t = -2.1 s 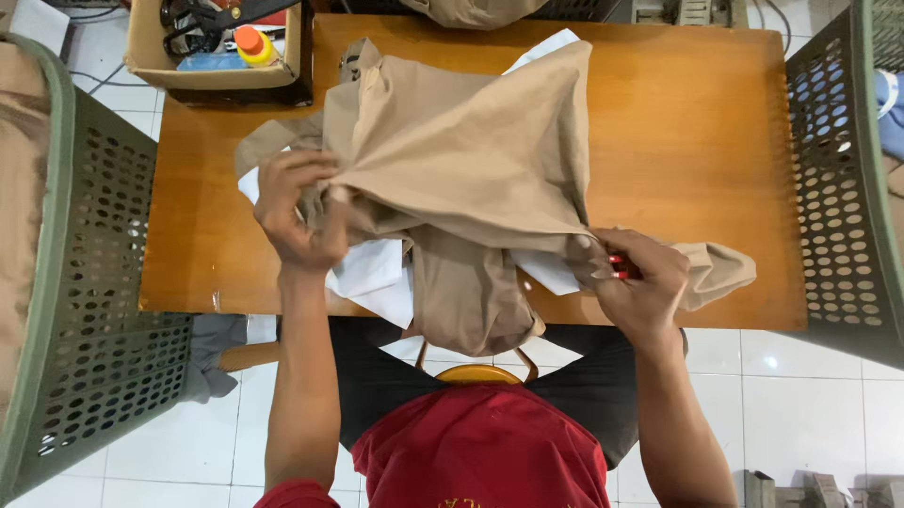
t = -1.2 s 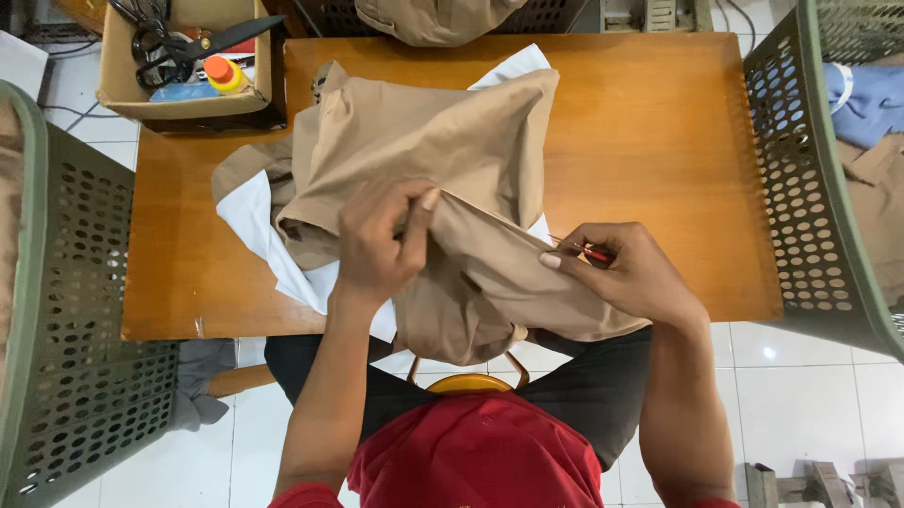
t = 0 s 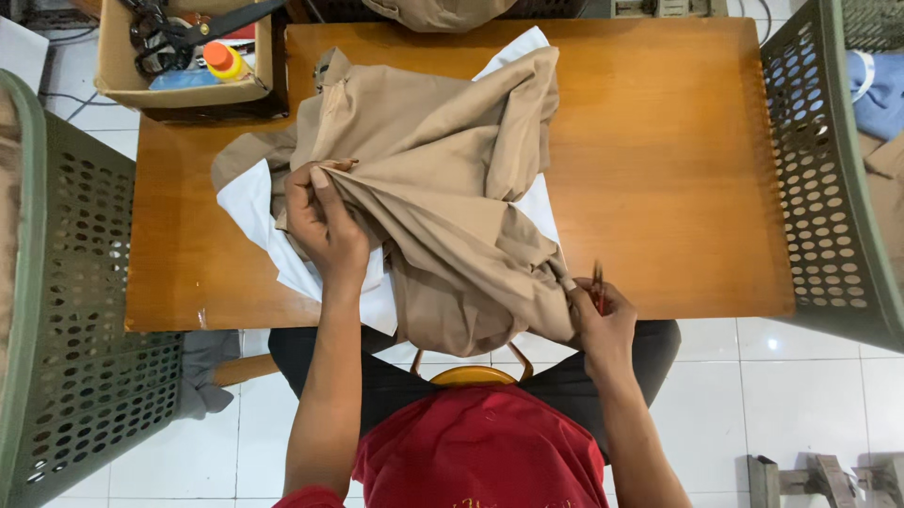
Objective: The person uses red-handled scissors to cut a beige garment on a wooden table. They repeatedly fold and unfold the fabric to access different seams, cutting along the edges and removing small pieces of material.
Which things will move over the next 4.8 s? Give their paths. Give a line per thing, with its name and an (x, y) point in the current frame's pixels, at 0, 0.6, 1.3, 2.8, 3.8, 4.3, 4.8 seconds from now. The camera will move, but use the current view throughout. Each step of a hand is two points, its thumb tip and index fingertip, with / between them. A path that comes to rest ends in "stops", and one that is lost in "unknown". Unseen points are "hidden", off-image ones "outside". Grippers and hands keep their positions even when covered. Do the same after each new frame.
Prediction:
red-handled thread scissors: (599, 292) (568, 300) (726, 248) (689, 275) (684, 281) (692, 343) (680, 336)
left hand: (315, 173)/(338, 169) (305, 181)/(327, 177) (246, 196)/(268, 195) (312, 182)/(317, 204) (347, 236)/(335, 237) (342, 225)/(332, 227) (328, 206)/(316, 207)
right hand: (569, 284)/(573, 283) (536, 310)/(559, 280) (702, 251)/(703, 230) (621, 283)/(629, 265) (626, 285)/(626, 266) (699, 277)/(693, 274) (676, 270)/(669, 272)

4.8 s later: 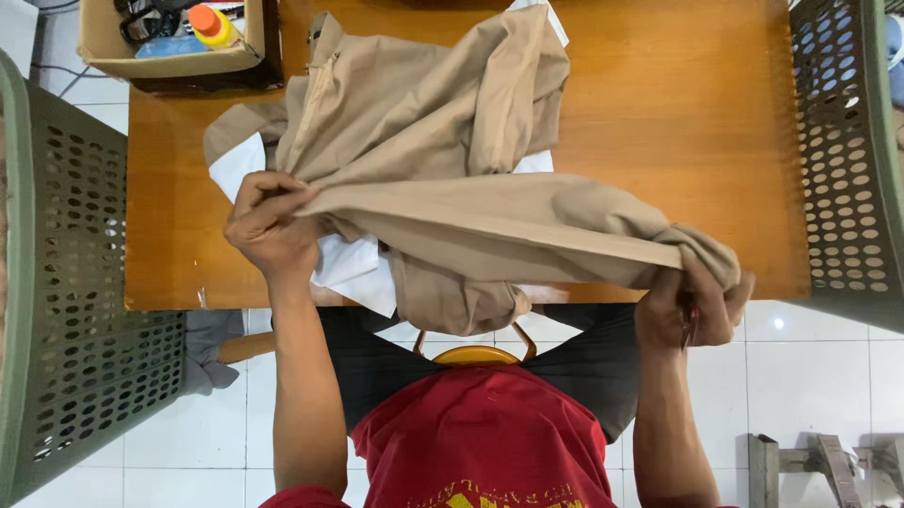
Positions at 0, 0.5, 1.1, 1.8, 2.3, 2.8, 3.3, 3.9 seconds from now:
red-handled thread scissors: (689, 320) (642, 293) (678, 290) (657, 291) (641, 321) (647, 336) (636, 327) (694, 318)
left hand: (325, 183)/(311, 183) (555, 286)/(551, 232) (522, 247)/(526, 250) (528, 258)/(522, 256) (496, 280)/(511, 281) (510, 284)/(486, 260) (550, 275)/(562, 266) (555, 301)/(580, 292)
right hand: (688, 251)/(681, 254) (571, 277)/(589, 245) (594, 280)/(617, 230) (580, 278)/(588, 264) (576, 277)/(621, 257) (576, 295)/(578, 306) (585, 307)/(572, 305) (617, 298)/(604, 316)

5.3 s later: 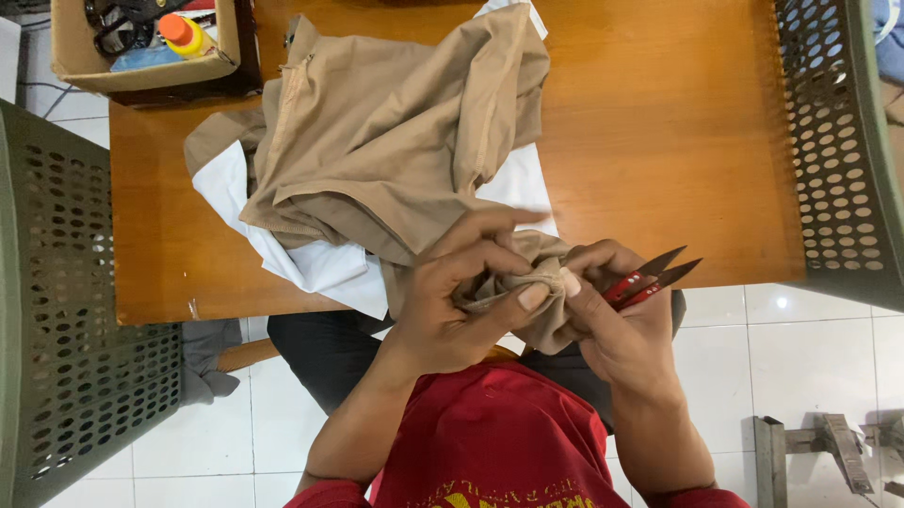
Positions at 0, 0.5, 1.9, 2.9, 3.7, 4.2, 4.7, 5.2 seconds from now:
red-handled thread scissors: (646, 281) (654, 330) (625, 285) (573, 287) (576, 280) (571, 287) stops
left hand: (539, 289)/(535, 281) (539, 288)/(531, 280) (531, 277)/(504, 278) (533, 293)/(513, 283) (530, 285)/(508, 282) (536, 296)/(516, 293) (539, 291)/(519, 291) (541, 294)/(524, 293)
right hand: (567, 278)/(568, 277) (559, 291)/(565, 276) (638, 298)/(604, 209) (578, 289)/(560, 269) (584, 279)/(573, 260) (577, 288)/(566, 267) stops

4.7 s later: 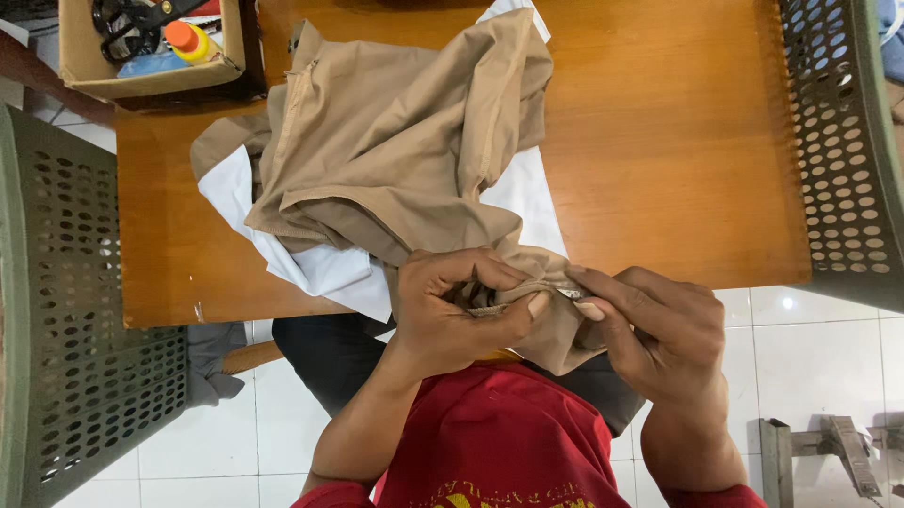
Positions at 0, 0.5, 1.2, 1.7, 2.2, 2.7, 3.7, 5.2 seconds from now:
right hand: (584, 293)/(570, 275) (583, 294)/(570, 276) (580, 296)/(570, 280) (576, 297)/(564, 282) (583, 297)/(568, 274) (580, 307)/(565, 288) (583, 309)/(573, 278) (582, 327)/(588, 290)

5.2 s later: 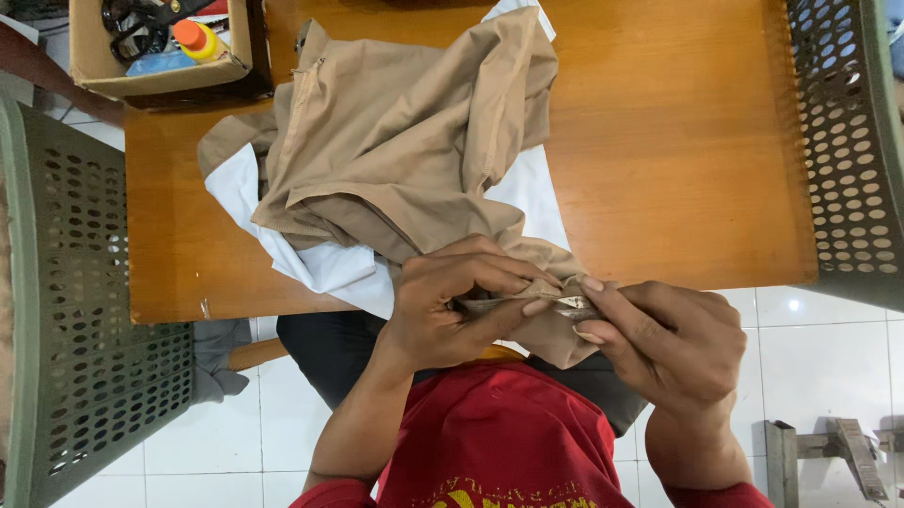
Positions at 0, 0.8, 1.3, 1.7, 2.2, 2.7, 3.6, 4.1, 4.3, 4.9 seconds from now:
red-handled thread scissors: (579, 306) (573, 298) (627, 284) (617, 280) (655, 281) (663, 295) (631, 270) (650, 248) (646, 284) (577, 242)
left hand: (550, 300)/(531, 293) (552, 306)/(526, 300) (541, 298)/(522, 286) (474, 242)/(475, 231) (473, 257)/(464, 210) (491, 261)/(484, 255) (436, 208)/(437, 182) (374, 196)/(387, 168) (386, 238)/(385, 238) (364, 305)/(366, 312)
right hand: (586, 324)/(592, 287) (578, 313)/(587, 287) (637, 295)/(612, 254) (560, 298)/(562, 285) (600, 285)/(606, 286) (599, 285)/(607, 286) (578, 277)/(575, 253) (587, 257)/(576, 262) (582, 293)/(580, 301) (545, 257)/(552, 270)

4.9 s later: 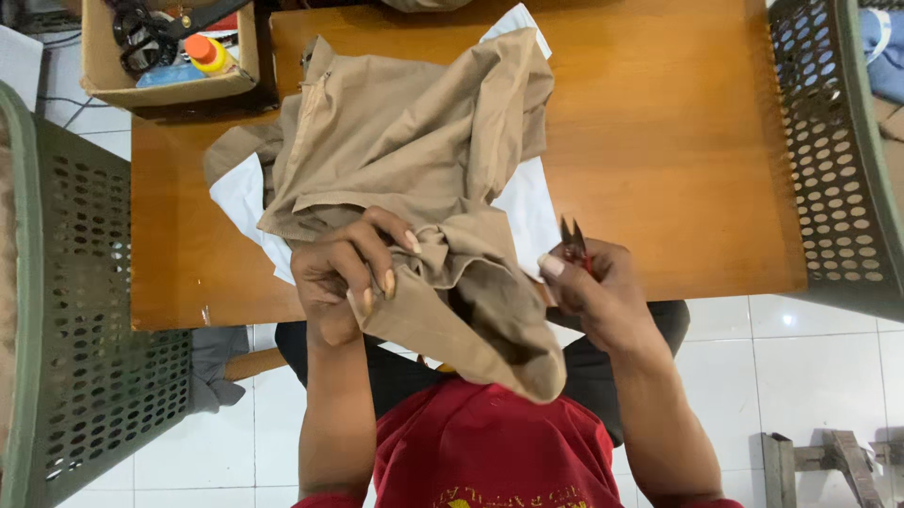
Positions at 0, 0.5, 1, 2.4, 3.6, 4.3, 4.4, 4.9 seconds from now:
red-handled thread scissors: (575, 248) (622, 269) (639, 258) (636, 266) (636, 352) (601, 361) (592, 363) (493, 400)
left hand: (370, 306)/(371, 314) (399, 293)/(389, 312) (524, 300)/(513, 252) (500, 260)/(514, 277) (463, 256)/(469, 258) (428, 234)/(425, 248) (423, 228)/(415, 232) (486, 297)/(479, 284)
right hand: (544, 262)/(550, 275) (547, 290)/(600, 295) (568, 280)/(608, 290) (577, 244)/(576, 251) (614, 270)/(611, 294) (554, 311)/(578, 310) (549, 322)/(577, 316) (452, 357)/(477, 348)

